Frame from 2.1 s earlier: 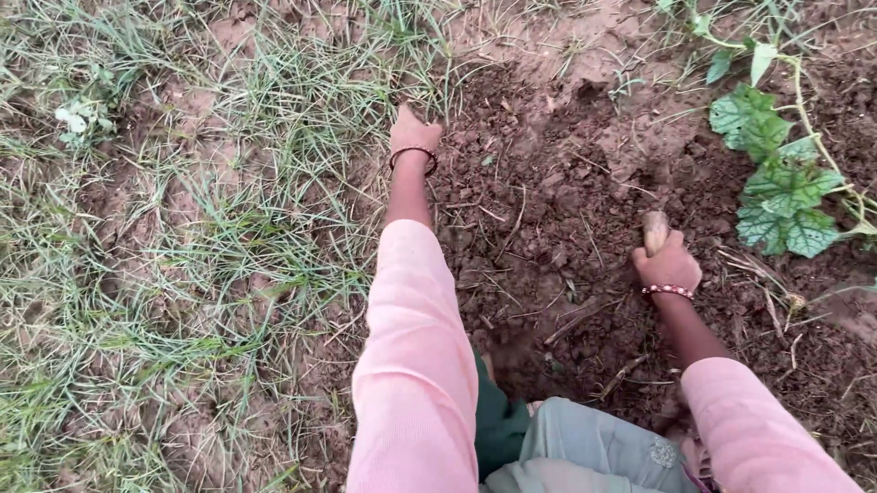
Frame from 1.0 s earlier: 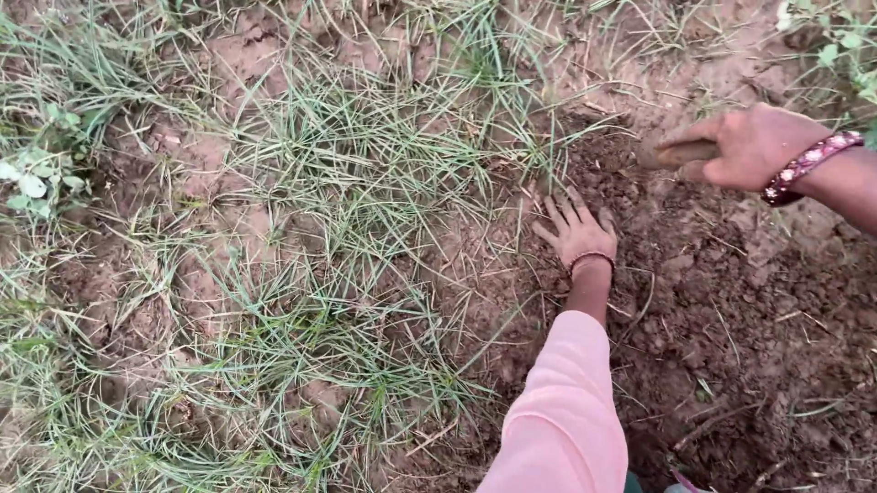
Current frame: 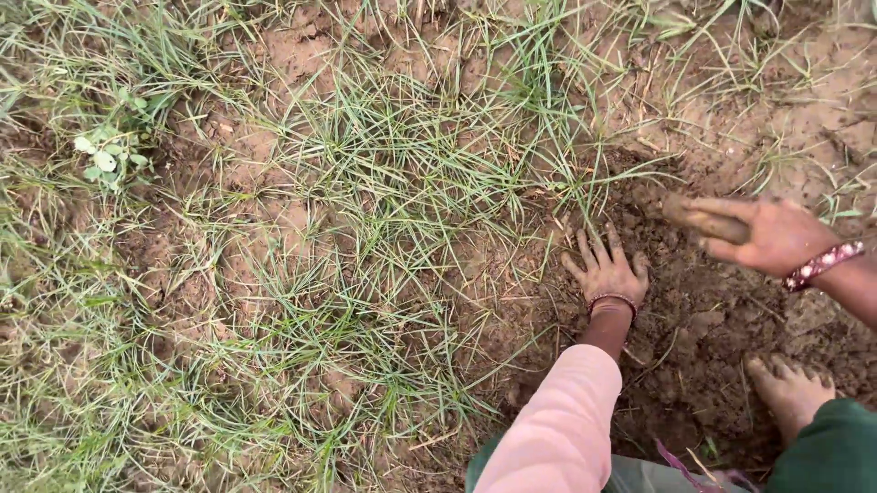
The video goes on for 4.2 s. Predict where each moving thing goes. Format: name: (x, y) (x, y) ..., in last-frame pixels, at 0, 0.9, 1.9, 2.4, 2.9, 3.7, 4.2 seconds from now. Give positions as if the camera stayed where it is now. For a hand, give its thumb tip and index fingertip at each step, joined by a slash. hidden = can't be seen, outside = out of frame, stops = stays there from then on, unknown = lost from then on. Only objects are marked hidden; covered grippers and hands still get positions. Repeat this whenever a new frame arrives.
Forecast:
wooden-handled weeding tool: (702, 219) outside (606, 185) (616, 182) (617, 179) (610, 178) (628, 191)
left hand: (639, 254)/(604, 223) (617, 246)/(584, 219) (583, 212)/(573, 177) (560, 188)/(547, 185) (586, 206)/(570, 196) (561, 176)/(551, 171) (579, 186)/(566, 183)
right hand: (704, 249)/(696, 203) outside/(848, 146) (628, 200)/(628, 188) (636, 198)/(636, 183) (636, 197)/(636, 178) (631, 193)/(631, 174) (653, 209)/(646, 183)

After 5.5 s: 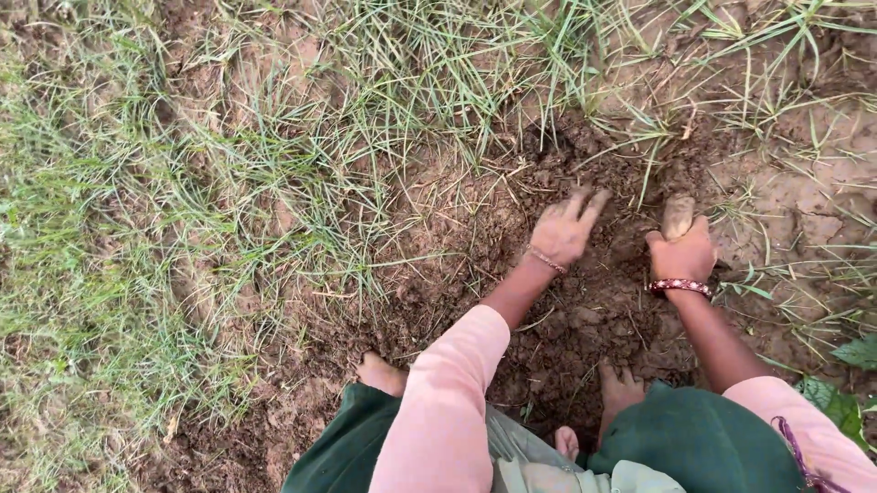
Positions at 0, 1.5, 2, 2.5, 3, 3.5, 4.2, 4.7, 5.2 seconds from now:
wooden-handled weeding tool: (678, 216) (681, 215) (683, 214) (682, 221) (674, 226) (673, 233) (677, 228) (686, 220) (513, 215)
bunch of grass weeds with muddy roots: hidden (617, 124) (618, 121) (601, 136) (594, 146) (580, 228) (567, 197) (401, 164) (378, 199)
left hand: (587, 234)/(607, 188) (588, 110)/(584, 111) (600, 129)/(581, 124) (592, 150)/(571, 146) (587, 158)/(564, 159) (573, 237)/(556, 232) (548, 218)/(535, 210) (416, 185)/(419, 175) (370, 208)/(374, 215)
right hand: (652, 237)/(688, 231) (654, 229)/(694, 227) (657, 231)/(695, 229) (656, 239)/(695, 236) (648, 243)/(686, 241) (646, 250)/(687, 245) (650, 244)/(689, 238) (661, 240)/(698, 232) (522, 251)/(512, 195)

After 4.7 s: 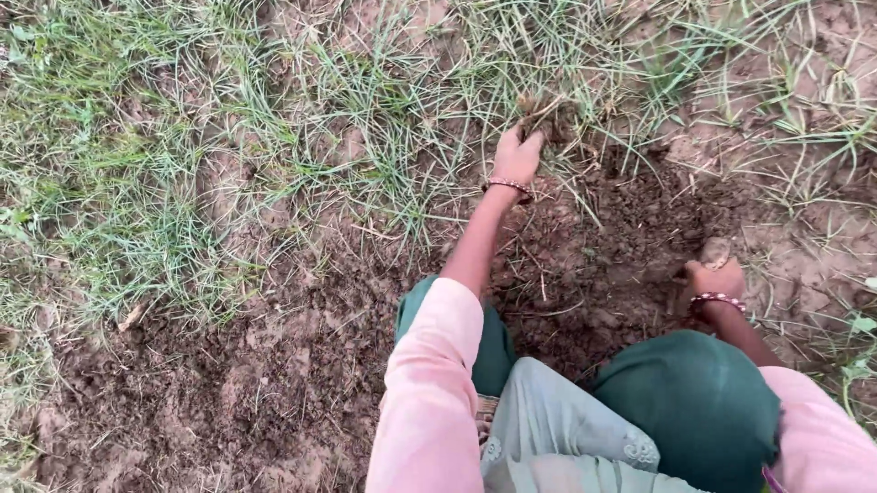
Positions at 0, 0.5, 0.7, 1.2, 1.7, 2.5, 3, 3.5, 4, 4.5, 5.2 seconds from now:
wooden-handled weeding tool: (715, 253) (610, 187) (541, 224) (530, 245) (525, 244) (544, 252) (626, 216) (636, 163) (519, 219) (513, 253) (533, 244)
bunch of grass weeds with muddy roots: (532, 112) (479, 142) (465, 156) (498, 188) (512, 218) (462, 154) (464, 150) (478, 141) (488, 145) (500, 203) (470, 134)
left hand: (539, 134)/(539, 129) (469, 148)/(467, 156) (463, 158)/(462, 154) (486, 197)/(487, 197) (507, 224)/(500, 235) (474, 165)/(476, 172) (476, 167)/(466, 157) (477, 171)/(470, 153) (479, 171)/(478, 149) (500, 219)/(500, 222) (465, 133)/(468, 124)
right hand: (690, 264)/(720, 267) (610, 218)/(612, 172) (543, 244)/(540, 210) (529, 268)/(529, 232) (522, 263)/(527, 234) (559, 276)/(565, 255) (631, 252)/(632, 216) (607, 225)/(612, 179) (533, 243)/(525, 213) (516, 282)/(515, 246) (549, 272)/(549, 240)

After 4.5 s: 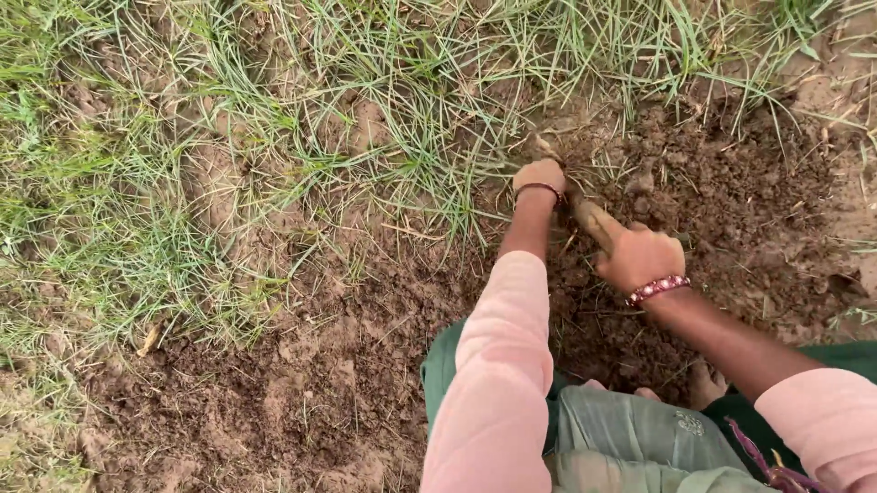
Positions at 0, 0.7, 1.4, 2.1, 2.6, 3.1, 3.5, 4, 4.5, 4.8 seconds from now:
wooden-handled weeding tool: (595, 223) (610, 206) (563, 251) (502, 242) (504, 241) (547, 273) (625, 267) (489, 201) (515, 188) (521, 229)
bunch of grass weeds with muddy roots: (551, 152) (524, 73) (480, 120) (469, 168) (466, 159) (430, 161) (398, 164) (465, 140) (484, 141) (468, 139)
left hand: (554, 172)/(551, 174) (519, 74)/(519, 60) (471, 146)/(467, 145) (470, 189)/(463, 192) (469, 177)/(461, 175) unknown
right hand: (603, 257)/(596, 214) (633, 238)/(628, 198) (571, 281)/(558, 235) (507, 271)/(500, 233) (507, 264)/(503, 235) (557, 307)/(540, 259) (644, 321)/(631, 266) (494, 225)/(484, 189) (520, 212)/(516, 171) (533, 264)/(528, 216)

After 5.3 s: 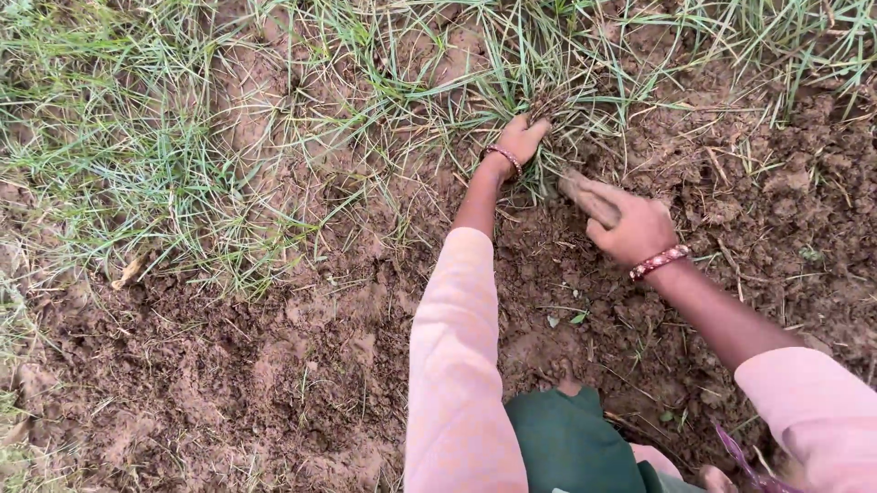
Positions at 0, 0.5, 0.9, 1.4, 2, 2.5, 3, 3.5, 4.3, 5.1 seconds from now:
wooden-handled weeding tool: (589, 201) (587, 205) (604, 222) (605, 224) (608, 224) (619, 250) (651, 229) (683, 208) (656, 206) (657, 191)
bunch of grass weeds with muddy roots: (544, 116) (393, 158) (521, 141) (526, 107) (574, 122) (517, 135) (556, 121) (620, 150) (439, 166) (519, 112)
left hand: (548, 126)/(537, 126) (388, 170)/(403, 154) (512, 178)/(508, 145) (518, 129)/(516, 122) (565, 145)/(567, 135) (503, 146)/(493, 125) (578, 146)/(555, 135) (608, 164)/(601, 146) (437, 167)/(447, 134) (517, 145)/(512, 107)
right hand: (600, 234)/(599, 191) (587, 238)/(605, 193) (612, 250)/(620, 217) (604, 250)/(614, 210) (608, 252)/(618, 214) (625, 293)/(635, 229) unknown

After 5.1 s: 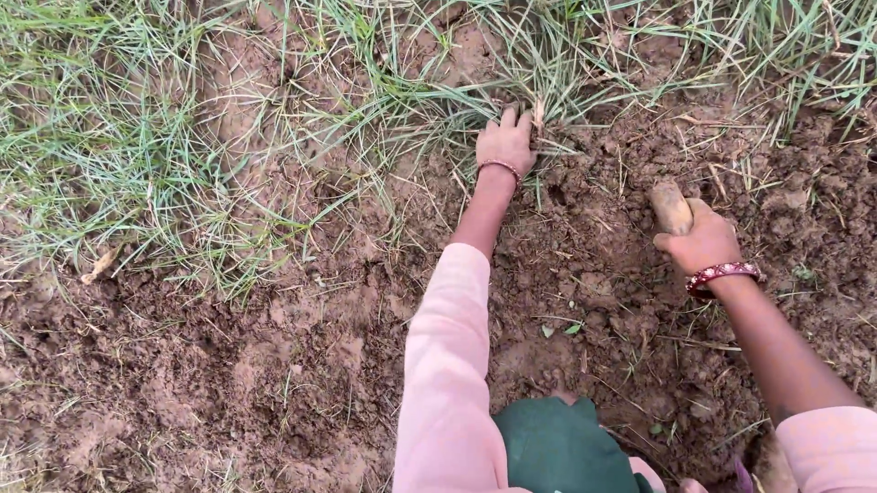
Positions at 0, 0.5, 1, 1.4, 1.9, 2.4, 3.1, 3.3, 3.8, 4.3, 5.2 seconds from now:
bunch of grass weeds with muddy roots: (532, 120) (520, 114) (527, 96) (431, 136) (592, 120) (593, 95) (593, 216) (551, 252) (439, 212) (404, 197) (489, 129)
left hand: (528, 154)/(526, 114) (525, 133)/(510, 113) (537, 118)/(518, 111) (442, 140)/(438, 122) (569, 129)/(574, 110) (574, 96)/(571, 103) (590, 229)/(566, 223) (564, 284)/(539, 270) (425, 237)/(412, 210) (403, 212)/(395, 215) (475, 140)/(473, 124)
right hand: (657, 242)/(685, 205) (663, 246)/(685, 205) (661, 244)/(684, 205) (654, 240)/(678, 202) (662, 241)/(685, 203) (669, 248)/(689, 211) (671, 239)/(685, 208) (671, 230)/(688, 202) (674, 224)/(686, 201) (665, 227)/(676, 205) (672, 223)/(681, 197)

